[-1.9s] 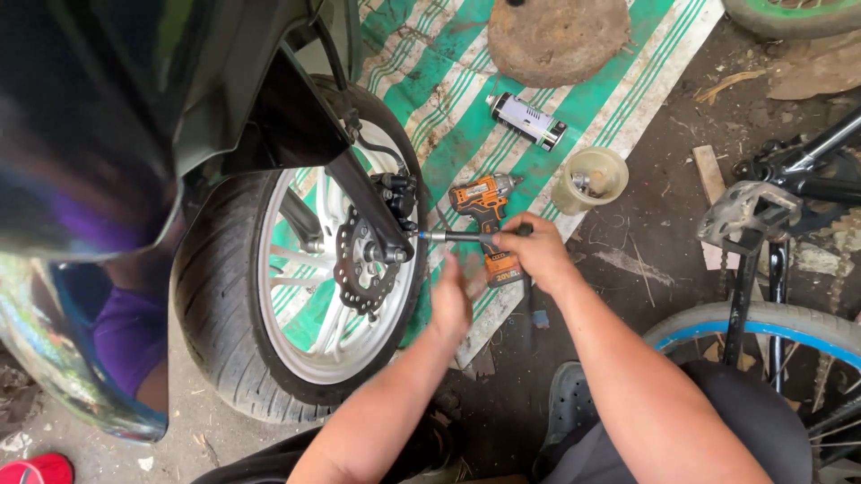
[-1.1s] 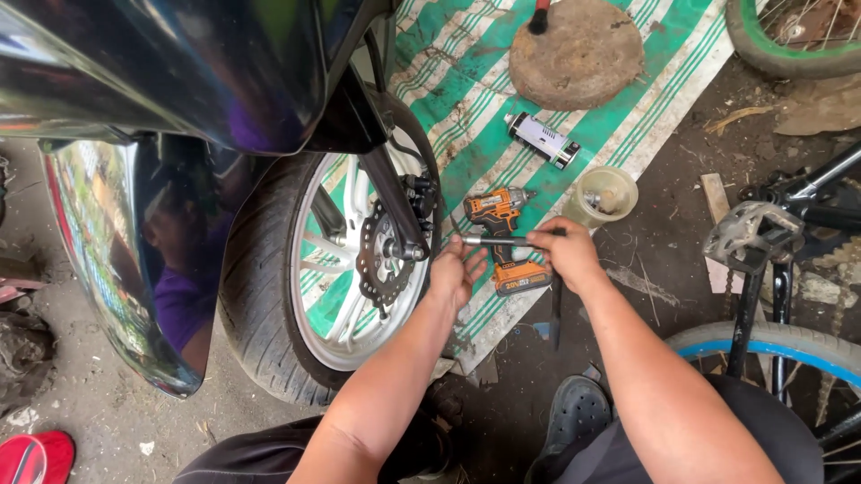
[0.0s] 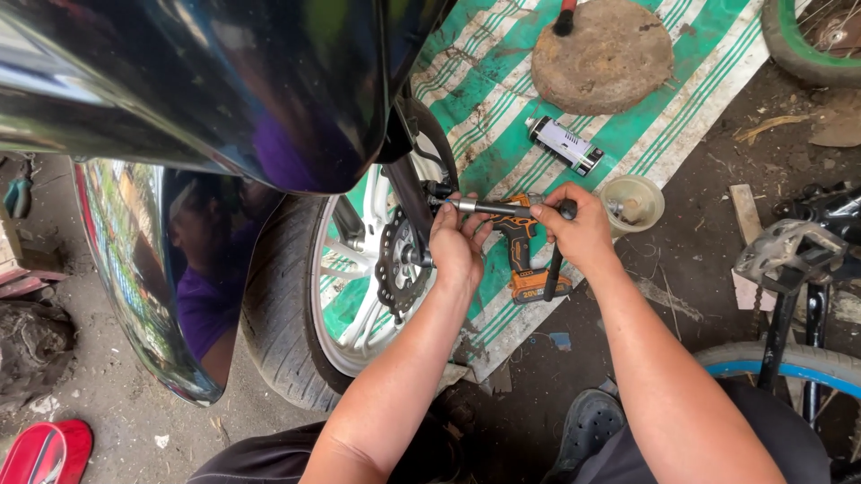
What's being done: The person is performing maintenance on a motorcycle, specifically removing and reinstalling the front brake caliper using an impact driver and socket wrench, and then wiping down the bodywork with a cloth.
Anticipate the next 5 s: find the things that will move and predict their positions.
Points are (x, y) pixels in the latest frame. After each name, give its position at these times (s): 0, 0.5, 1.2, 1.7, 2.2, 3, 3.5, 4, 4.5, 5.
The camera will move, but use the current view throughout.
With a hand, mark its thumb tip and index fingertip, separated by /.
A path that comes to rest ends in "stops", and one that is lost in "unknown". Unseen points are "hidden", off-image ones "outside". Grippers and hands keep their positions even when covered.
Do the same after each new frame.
black socket wrench with extension: (541, 215) (543, 218) (545, 220) (544, 231) (548, 231) (541, 232) (536, 228) stops
left hand: (447, 206)/(460, 194) (450, 207)/(461, 197) (553, 302)/(572, 325) (565, 292)/(570, 317) (553, 293)/(559, 334) (549, 299)/(558, 347) (543, 296)/(548, 345) (545, 299)/(551, 348) (544, 302)/(551, 353) (508, 269)/(529, 284)
right hand: (536, 207)/(546, 206) (529, 214)/(540, 205) (525, 217)/(541, 214) (529, 229)/(544, 226) (542, 215)/(546, 224) (546, 210)/(542, 225) (541, 204)/(542, 213) (513, 224)/(534, 220) (514, 220)/(533, 218) (512, 228)/(530, 216)

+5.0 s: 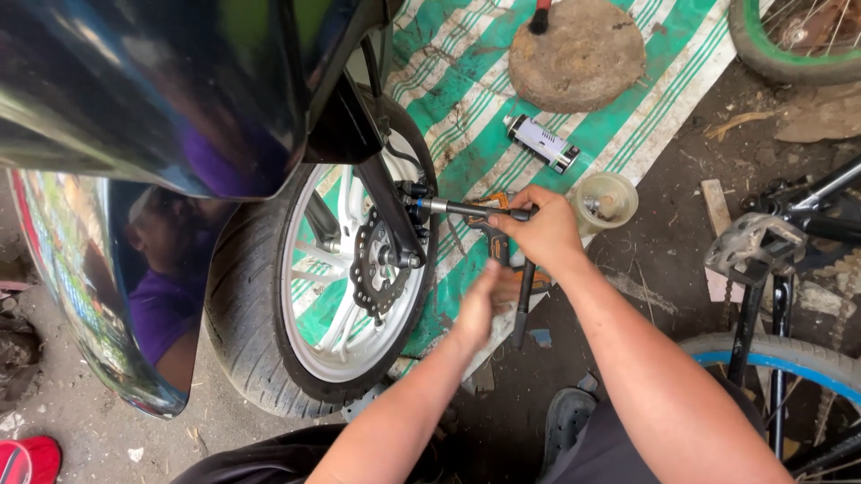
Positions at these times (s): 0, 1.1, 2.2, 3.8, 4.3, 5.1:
black socket wrench with extension: (517, 216) (517, 216) (493, 213) hidden outside hidden
left hand: (491, 258)/(512, 273) (522, 309)/(523, 354) (415, 200)/(428, 192) (513, 209)/(535, 180) (524, 256)/(539, 234) outside/(336, 450)

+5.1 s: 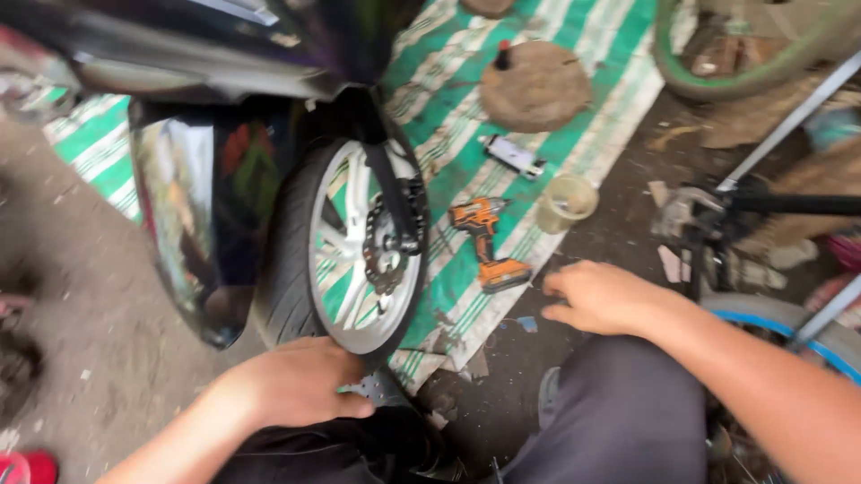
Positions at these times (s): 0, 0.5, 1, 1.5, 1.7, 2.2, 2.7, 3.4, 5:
black Honda scooter: (249, 114) (249, 114) (270, 164) (309, 152) (332, 143) (408, 118) (406, 132) outside outside
left hand: (373, 409)/(353, 388) (292, 375)/(255, 356) (275, 347)/(264, 319) (312, 313)/(305, 299) (367, 313)/(352, 299) (493, 269)/(449, 281) (352, 292)/(335, 295) (338, 334)/(316, 332) (54, 140)/(45, 206)
right hand: (548, 316)/(557, 305) (471, 316)/(473, 302) (472, 319)/(474, 306) (447, 326)/(443, 316) (452, 315)/(433, 313) (525, 265)/(523, 266) (546, 236)/(536, 249) (542, 181)/(536, 191) unknown

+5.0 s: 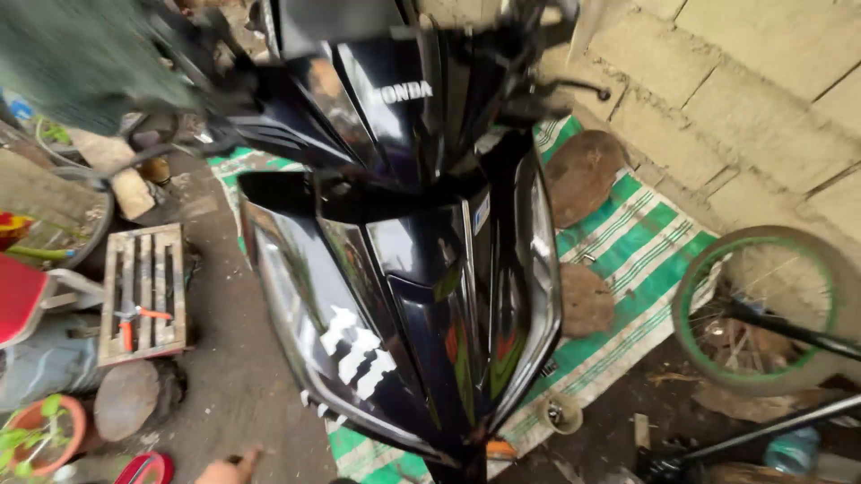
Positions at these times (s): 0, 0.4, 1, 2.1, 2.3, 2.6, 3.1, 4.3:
black Honda scooter: (404, 229) (404, 229) (389, 230) (404, 225) (406, 224) (402, 235) (446, 245) (378, 236)
left hand: (268, 439)/(250, 471) (141, 323)/(137, 322) (164, 262)/(164, 182) unknown

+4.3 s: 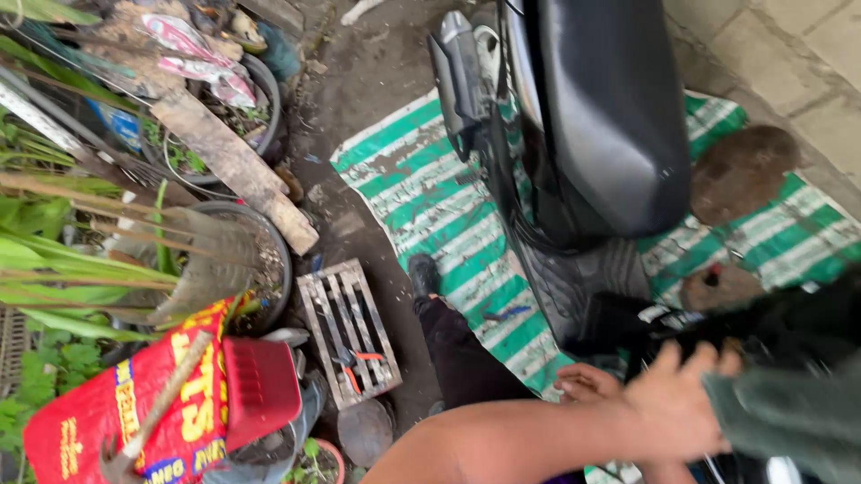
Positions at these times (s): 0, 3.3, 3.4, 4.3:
left hand: (730, 419)/(751, 380) (616, 48)/(630, 15) (633, 51)/(640, 25) (719, 369)/(702, 354)
right hand: (564, 386)/(557, 375) (736, 386)/(739, 450) (704, 462)/(690, 449) (631, 419)/(692, 422)

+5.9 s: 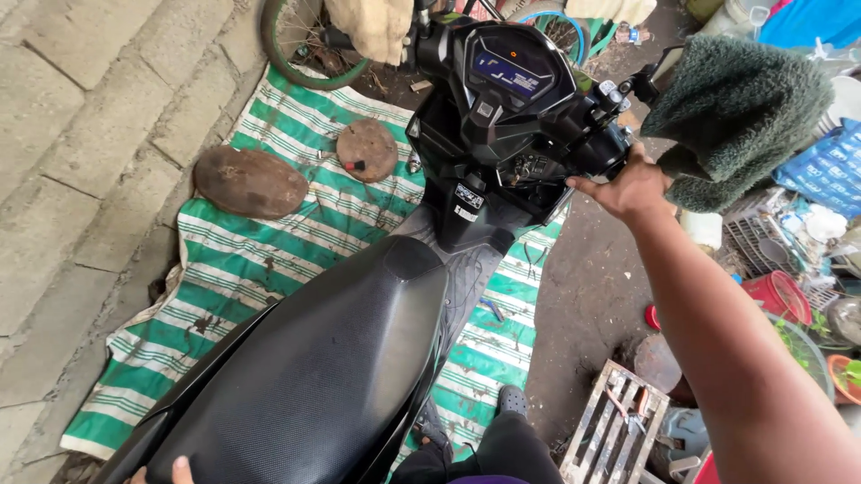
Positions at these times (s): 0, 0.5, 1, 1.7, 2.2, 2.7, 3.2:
right hand: (567, 182)/(628, 161) (569, 177)/(641, 145) (573, 175)/(642, 144) (573, 174)/(644, 136) (575, 173)/(648, 129) (579, 173)/(641, 137) (595, 175)/(656, 159)

